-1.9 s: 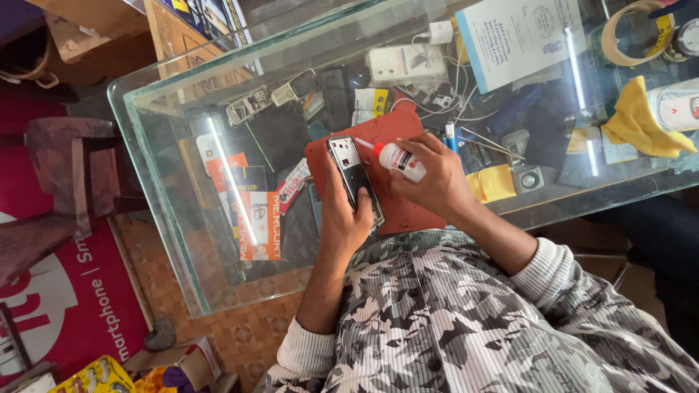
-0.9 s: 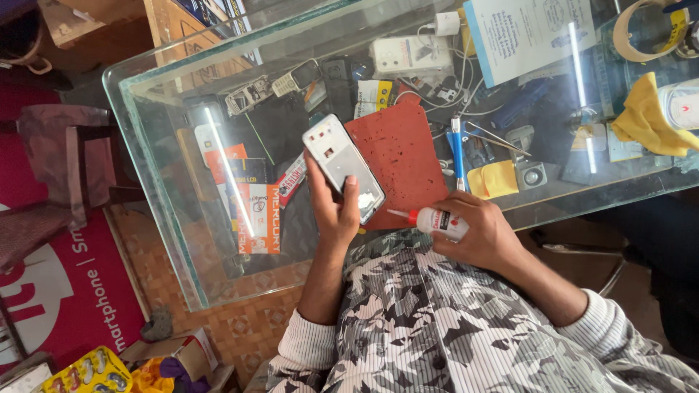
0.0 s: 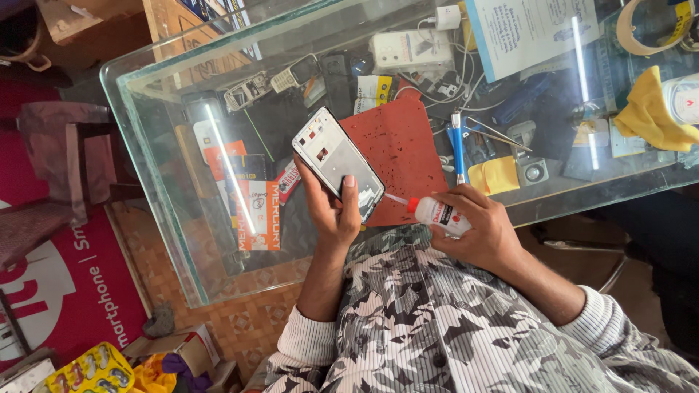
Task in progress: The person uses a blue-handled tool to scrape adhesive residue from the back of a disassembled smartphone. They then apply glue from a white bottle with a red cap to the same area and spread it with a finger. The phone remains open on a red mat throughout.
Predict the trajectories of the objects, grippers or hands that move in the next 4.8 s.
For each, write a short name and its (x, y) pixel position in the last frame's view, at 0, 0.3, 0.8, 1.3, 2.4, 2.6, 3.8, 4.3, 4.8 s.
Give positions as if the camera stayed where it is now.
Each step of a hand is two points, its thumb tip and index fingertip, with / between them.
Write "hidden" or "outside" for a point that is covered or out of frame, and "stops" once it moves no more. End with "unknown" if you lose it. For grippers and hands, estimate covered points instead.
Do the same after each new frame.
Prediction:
disassembled smartphone: (337, 164) (338, 164) (337, 165) (347, 169) (357, 175) (365, 179) (368, 172) (370, 175) (387, 176)
white glue bottle with red cap: (439, 214) (440, 213) (441, 211) (441, 209) (446, 207) (454, 185) (585, 62) stops
metal tweezers: (498, 134) (498, 134) (498, 134) (498, 134) (498, 134) (498, 134) (498, 134) (428, 175) (446, 157)
blue-handled tool: (458, 150) (458, 150) (458, 150) (458, 150) (458, 150) (458, 150) (458, 150) (459, 143) (514, 127)
left hand: (348, 181)/(298, 150) (348, 181)/(300, 147) (344, 177)/(296, 144) (350, 177)/(313, 136) (356, 180)/(336, 137) (364, 188)/(348, 139) (373, 177)/(342, 119) (373, 175)/(339, 122) (381, 179)/(356, 126)
right hand: (438, 232)/(435, 195) (438, 231)/(435, 193) (438, 227)/(436, 191) (437, 225)/(435, 191) (442, 219)/(438, 186) (451, 193)/(455, 164) (478, 136)/(488, 123) (420, 165)/(430, 155) (423, 143)/(421, 124)

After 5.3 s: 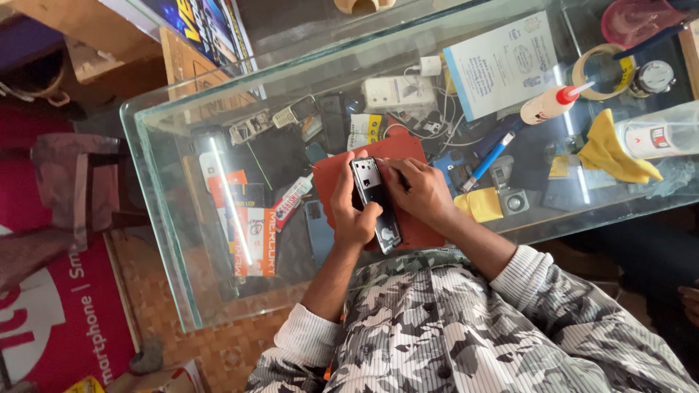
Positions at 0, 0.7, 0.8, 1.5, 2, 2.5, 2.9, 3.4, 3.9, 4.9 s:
metal tweezers: (399, 176) (390, 176) (389, 176) (388, 178) (393, 194) (399, 210) (403, 222) (404, 220) hidden hidden
right hand: (387, 171)/(386, 161) (389, 172)/(384, 159) (389, 172)/(384, 158) (389, 180)/(385, 161) (387, 182)/(384, 163) (396, 197)/(390, 180) (412, 235)/(402, 215) (407, 236)/(401, 214) (404, 229)/(398, 208) (402, 216)/(393, 198)

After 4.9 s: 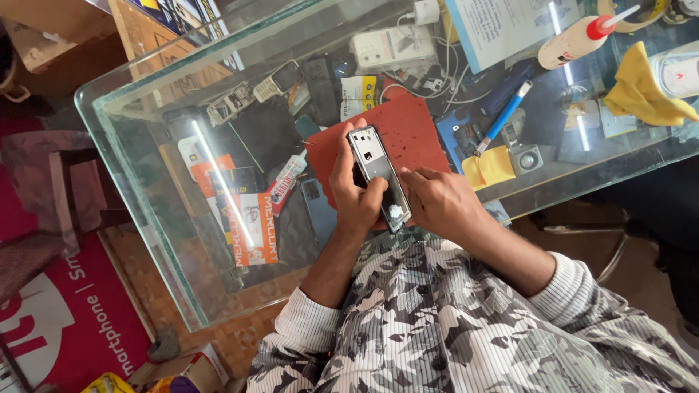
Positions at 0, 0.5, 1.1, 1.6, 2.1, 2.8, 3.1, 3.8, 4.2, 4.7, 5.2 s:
disassembled smartphone: (379, 177) (377, 178) (372, 177) (381, 172) (377, 157) (378, 161) (378, 161) (376, 164) (372, 166) stops
left hand: (373, 178)/(348, 122) (377, 171)/(349, 124) (370, 166)/(345, 123) (376, 160)/(352, 118) (370, 146)/(346, 101) (371, 147)/(348, 102) (370, 151)/(349, 105) (369, 152)/(348, 105) (364, 153)/(343, 107) stops
right hand: (408, 187)/(397, 169) (404, 188)/(396, 165) (399, 186)/(391, 162) (401, 167)/(395, 150) (395, 144)/(389, 133) (391, 144)/(389, 137) (387, 134)/(385, 125) (388, 138)/(386, 133) (381, 141)/(384, 132) (377, 135)/(382, 130) (375, 139)/(380, 133)

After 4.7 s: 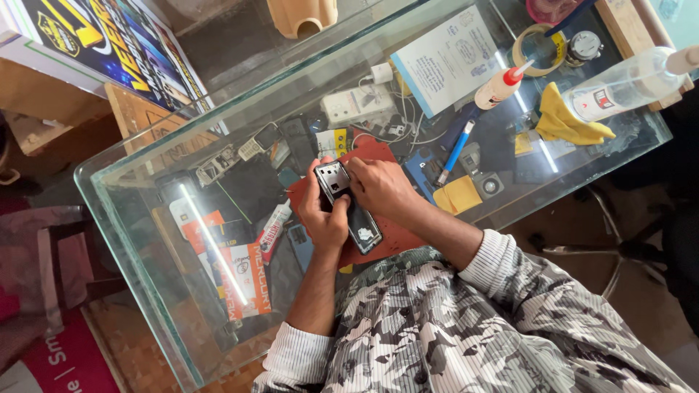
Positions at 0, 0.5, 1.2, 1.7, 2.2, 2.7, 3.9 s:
metal tweezers: hidden hidden (366, 180) (365, 176) (363, 177) (367, 178) (383, 203)
right hand: (354, 178)/(357, 173) (352, 181)/(356, 176) (359, 175)/(361, 173) (356, 171)/(354, 167) (355, 170)/(351, 164) (358, 176)/(358, 173) (373, 200)/(371, 197)

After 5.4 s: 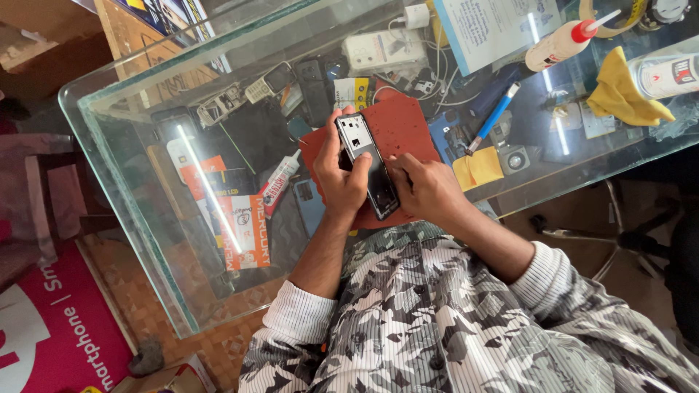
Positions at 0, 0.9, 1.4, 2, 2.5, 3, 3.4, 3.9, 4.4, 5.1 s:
metal tweezers: (405, 175) (397, 166) (396, 162) (387, 141) (385, 139) (391, 150) (392, 152) (392, 152) (379, 138) (378, 136)
right hand: (395, 172)/(400, 171) (386, 158)/(384, 151) (388, 157)/(385, 149) (378, 138)/(378, 133) (378, 135)/(379, 131) (381, 143)/(382, 140) (382, 147)/(384, 142) (383, 149)/(385, 147) (370, 130)/(366, 120) (370, 129)/(368, 119)

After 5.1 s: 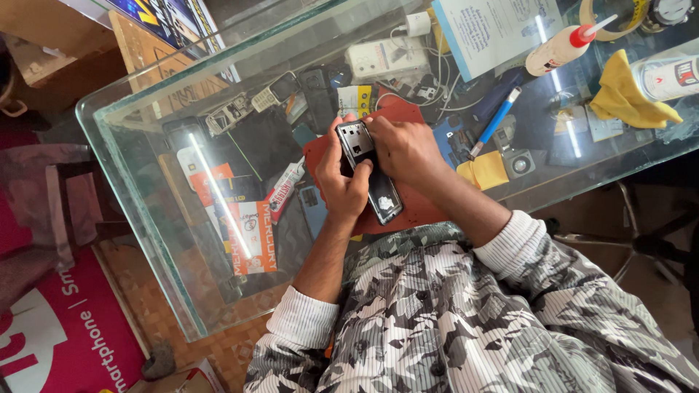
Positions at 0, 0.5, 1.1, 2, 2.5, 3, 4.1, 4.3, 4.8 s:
metal tweezers: (381, 142) (391, 150) (403, 171) (426, 218) (430, 220) (431, 221) (423, 224) (419, 220) (417, 217)
right hand: (374, 136)/(372, 126) (381, 145)/(381, 138) (392, 166)/(394, 164) (422, 220)/(416, 203) (425, 222)/(424, 210) (426, 222)/(425, 214) (418, 224)/(409, 203) (417, 221)/(409, 202) (415, 218)/(406, 200)

